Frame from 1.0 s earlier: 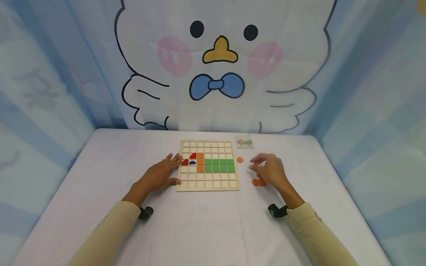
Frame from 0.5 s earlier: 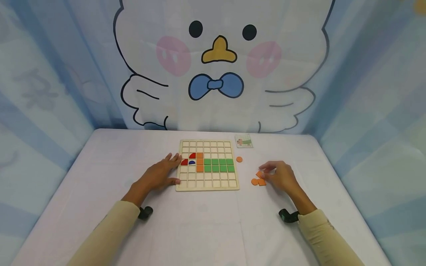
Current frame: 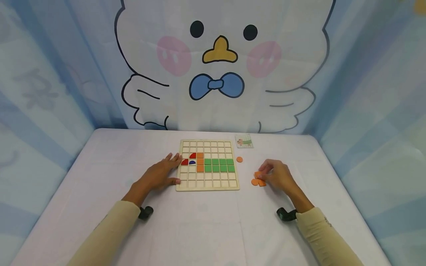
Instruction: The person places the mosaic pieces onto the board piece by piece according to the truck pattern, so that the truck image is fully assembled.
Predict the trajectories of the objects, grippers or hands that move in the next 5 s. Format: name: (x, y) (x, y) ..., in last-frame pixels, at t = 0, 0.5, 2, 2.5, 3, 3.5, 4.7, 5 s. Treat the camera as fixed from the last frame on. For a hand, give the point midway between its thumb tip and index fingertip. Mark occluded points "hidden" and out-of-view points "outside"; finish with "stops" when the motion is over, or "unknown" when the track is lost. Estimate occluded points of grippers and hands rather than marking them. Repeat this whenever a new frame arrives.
orange square tile: (258, 175) (244, 169) (192, 168) stops
right hand: (259, 173) (245, 168) (195, 166) (195, 167) (208, 165) (233, 167) (263, 179) (263, 180)

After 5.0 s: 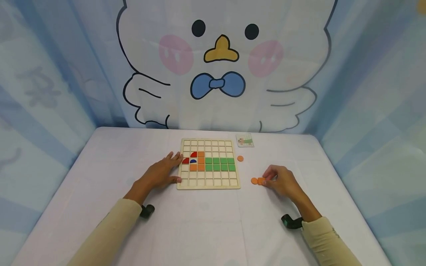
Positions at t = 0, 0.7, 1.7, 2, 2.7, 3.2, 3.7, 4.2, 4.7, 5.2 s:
orange square tile: (262, 181) (245, 173) (209, 169) (200, 168) (186, 167) stops
right hand: (264, 179) (247, 171) (212, 167) (201, 166) (189, 165) (193, 164) (218, 157) (237, 155) stops

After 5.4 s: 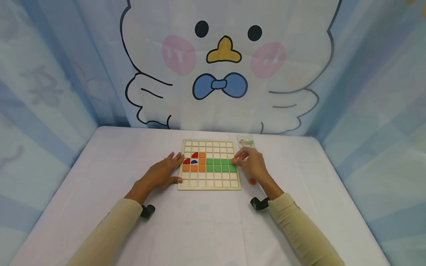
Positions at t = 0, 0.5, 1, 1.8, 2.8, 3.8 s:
orange round tile: (235, 161) (224, 165) (206, 171) (194, 175) stops
right hand: (235, 159) (225, 163) (208, 169) (196, 172) (219, 168) (253, 179)

